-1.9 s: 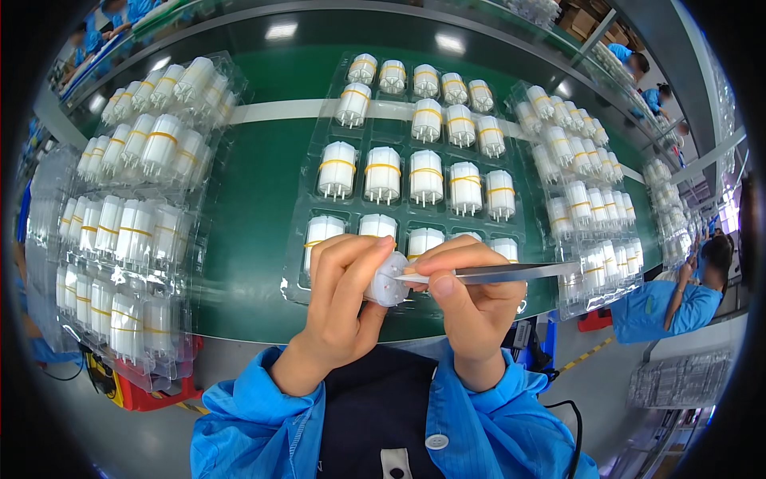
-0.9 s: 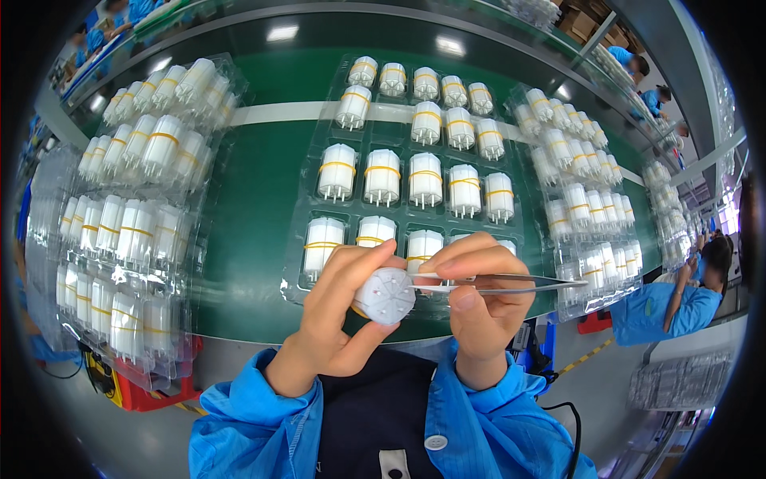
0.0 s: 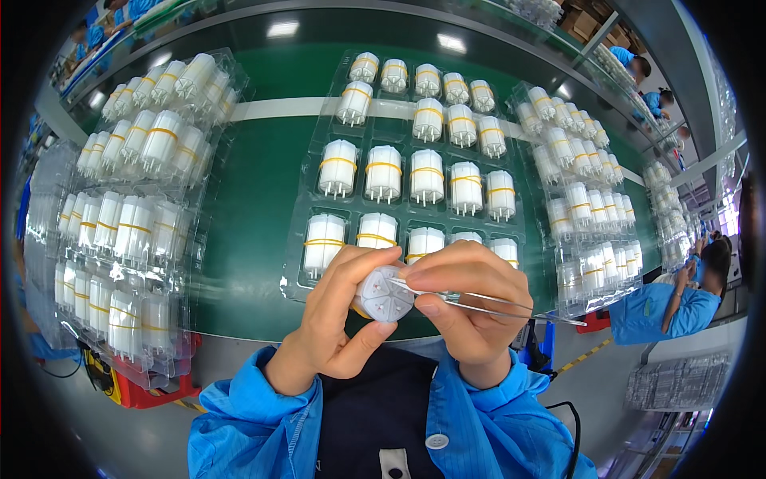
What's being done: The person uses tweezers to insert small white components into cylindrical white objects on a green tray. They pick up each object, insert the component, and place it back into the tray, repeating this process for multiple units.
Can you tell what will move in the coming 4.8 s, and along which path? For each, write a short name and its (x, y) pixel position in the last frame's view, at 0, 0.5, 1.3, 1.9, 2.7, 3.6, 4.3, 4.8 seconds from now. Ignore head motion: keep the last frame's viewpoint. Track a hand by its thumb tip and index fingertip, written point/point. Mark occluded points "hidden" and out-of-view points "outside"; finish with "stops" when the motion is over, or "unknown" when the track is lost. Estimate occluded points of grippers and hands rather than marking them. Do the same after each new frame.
metal tweezers with white tips: (488, 304) (491, 291) (489, 297) (483, 289) (479, 286) (521, 261) (565, 260) (554, 269)
white cylindrical bundle with yellow band: (382, 293) (384, 292) (380, 269) (375, 270) (377, 269) (382, 277) (380, 94) (391, 92)
left hand: (396, 324)/(392, 249) (397, 319)/(395, 250) (383, 288)/(364, 228) (377, 282)/(367, 238) (374, 281)/(371, 237) (385, 294)/(378, 238) (413, 121)/(409, 65) (404, 103)/(398, 81)
right hand: (411, 298)/(412, 277) (414, 287)/(414, 270) (423, 297)/(422, 274) (409, 291)/(410, 271) (412, 291)/(413, 272) (479, 272)/(470, 252) (538, 237)/(542, 231) (524, 250)/(530, 243)

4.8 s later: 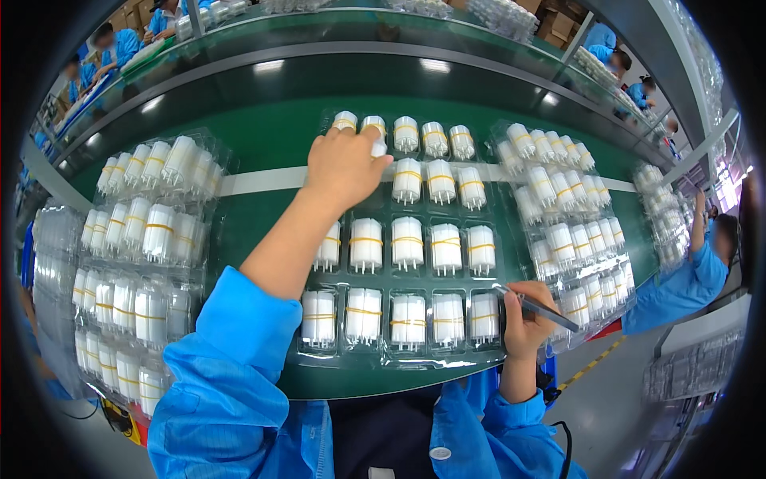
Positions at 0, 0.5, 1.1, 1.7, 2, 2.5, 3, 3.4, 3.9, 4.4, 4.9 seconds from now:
metal tweezers with white tips: (539, 309) (533, 308) (526, 344) (521, 361) (478, 360) (470, 354) (469, 360) (475, 350) (473, 348) (476, 346) (495, 352)
white cylindrical bundle with yellow band: (370, 150) hidden hidden (355, 208) stops
white cylindrical bundle with yellow band: (407, 180) (408, 184) (412, 198) (384, 344) (383, 345) (380, 344) (381, 343) (382, 348) (381, 351) (382, 350) (379, 356)
left hand: (383, 162)/(374, 139) (406, 193)/(397, 162) (405, 216)/(384, 141) (386, 352)/(383, 311) (380, 351)/(375, 320) (378, 345)/(378, 322) (379, 346)/(380, 319) (388, 357)/(380, 318) (388, 360)/(382, 320) (383, 359)/(383, 322) (383, 349)/(370, 326)
right hand: (508, 293)/(514, 288) (500, 296)/(507, 289) (486, 334)/(491, 326) (477, 365)/(472, 341) (416, 365)/(418, 344) (415, 358)/(415, 340) (402, 355)/(402, 343) (419, 351)/(419, 336) (417, 349)/(418, 333) (416, 346)/(415, 334) (439, 363)/(437, 348)

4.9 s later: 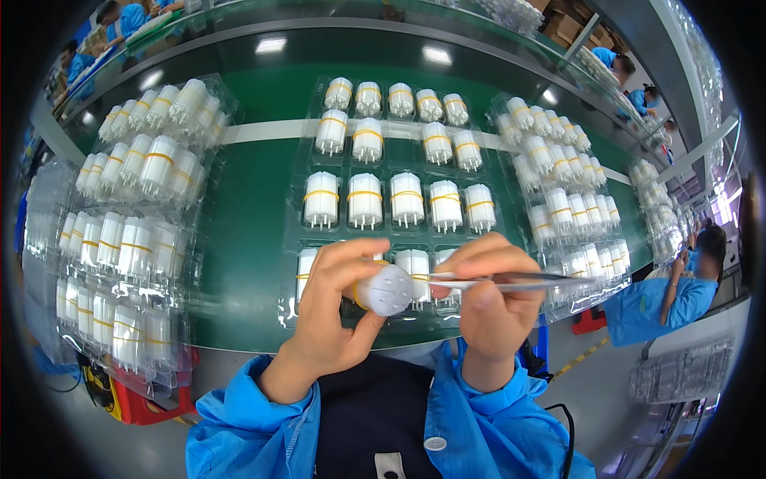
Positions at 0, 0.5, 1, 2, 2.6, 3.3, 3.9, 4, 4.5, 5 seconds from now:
metal tweezers with white tips: (509, 280) (470, 294) (472, 293) (471, 290) (476, 288) (479, 288) (477, 289) (497, 272) (466, 298) (464, 290)
left hand: (383, 296)/(373, 260) (376, 299)/(384, 239) (373, 296)/(383, 239) (379, 303)/(391, 246) (375, 303)/(393, 249) (380, 303)/(392, 249) (382, 307)/(396, 254) (387, 307)/(390, 256) (382, 303)/(385, 244) (378, 298)/(384, 241)
right hand: (449, 294)/(447, 275) (408, 295)/(407, 276) (409, 294)/(408, 279) (407, 294)/(409, 274) (407, 285)/(409, 270) (418, 287)/(418, 270) (412, 282)/(406, 266) (437, 287)/(440, 259) (401, 301)/(402, 278) (399, 294)/(400, 274)

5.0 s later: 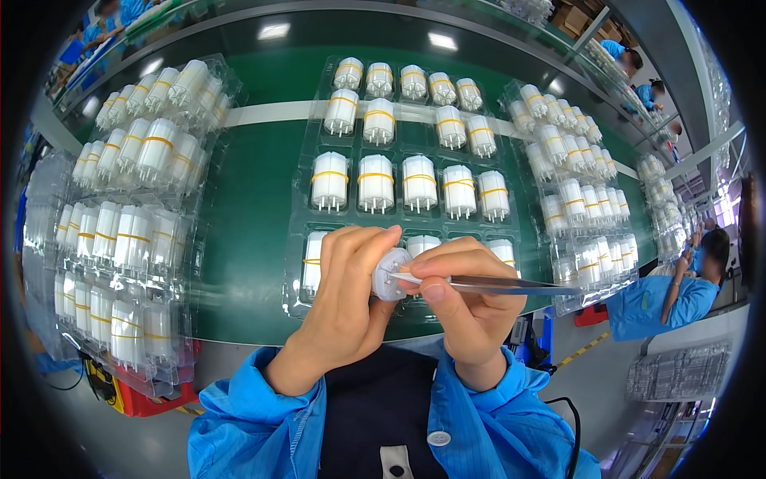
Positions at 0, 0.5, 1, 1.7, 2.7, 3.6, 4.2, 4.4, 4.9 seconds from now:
metal tweezers with white tips: (485, 284) (487, 284) (497, 279) (490, 282) (479, 307) (483, 283) (481, 281) (482, 281) (478, 291)
left hand: (389, 289)/(400, 230) (391, 288)/(401, 229) (389, 288)/(402, 229) (394, 293)/(407, 236) (397, 293)/(387, 246) (382, 285)/(395, 222) stops
right hand: (416, 287)/(418, 266) (418, 287)/(419, 271) (420, 289)/(422, 270) (420, 285)/(421, 267) (412, 313)/(411, 286) (415, 282)/(415, 267) (415, 282)/(416, 266) (416, 285)/(417, 268) (406, 283)/(406, 265)

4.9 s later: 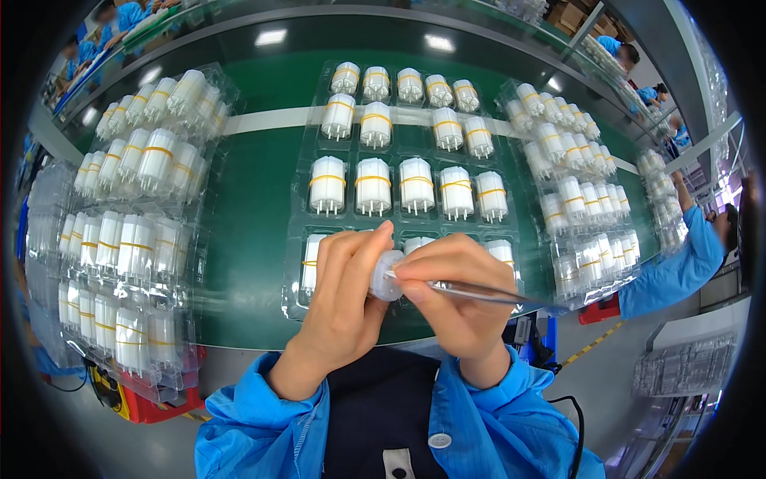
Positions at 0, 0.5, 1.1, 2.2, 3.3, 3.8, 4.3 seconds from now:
metal tweezers with white tips: (476, 292) (482, 283) (487, 278) (487, 280) (483, 280) (487, 284) (483, 288)
left hand: (383, 285)/(391, 225) (388, 292)/(398, 230) (385, 290)/(397, 233) (395, 292)/(387, 236) (389, 289)/(396, 233) (395, 296)/(393, 240) (396, 299)/(395, 241)
right hand: (405, 286)/(404, 268) (417, 286)/(418, 263) (416, 279)/(414, 263) (420, 285)/(422, 263) (414, 280)/(414, 265) (422, 291)/(422, 269) (416, 289)/(415, 269)

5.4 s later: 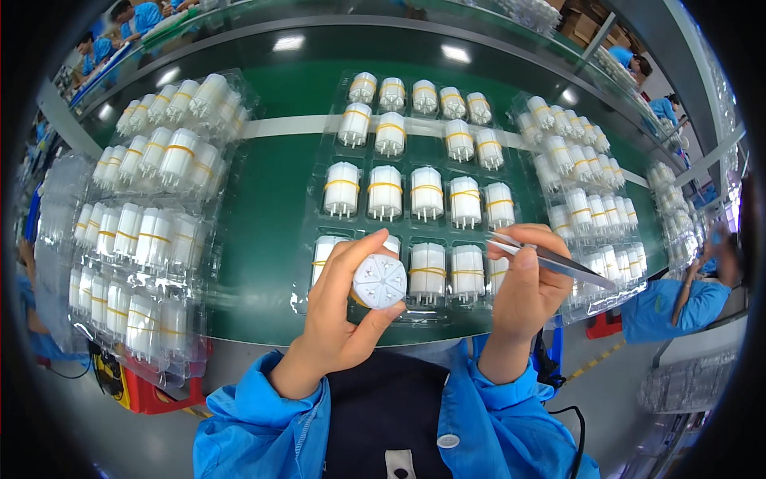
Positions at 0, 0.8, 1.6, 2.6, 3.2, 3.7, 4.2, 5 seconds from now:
metal tweezers with white tips: (553, 260) (564, 282) (560, 295) (534, 301) (506, 302) (501, 295) (504, 284) (500, 306)
white cylindrical bundle with yellow band: (378, 281) (394, 251) (409, 135) (424, 137) stops
white cylindrical bundle with yellow band: (458, 140) (458, 140) (458, 140) (407, 282) (410, 287) (411, 291) (409, 292) (396, 277)
left hand: (399, 306)/(382, 235) (445, 284)/(438, 214) (452, 140)/(441, 119) (413, 294)/(413, 248) (412, 309)/(420, 244) (419, 321)/(426, 251) (415, 322)/(425, 253) (415, 296)/(395, 242)
right hand: (518, 251)/(515, 230) (536, 265)/(540, 256) (528, 283)/(533, 271) (469, 306)/(477, 274) (432, 304)/(441, 280) (435, 301)/(438, 279) (439, 289)/(441, 272) (432, 312)/(436, 283)

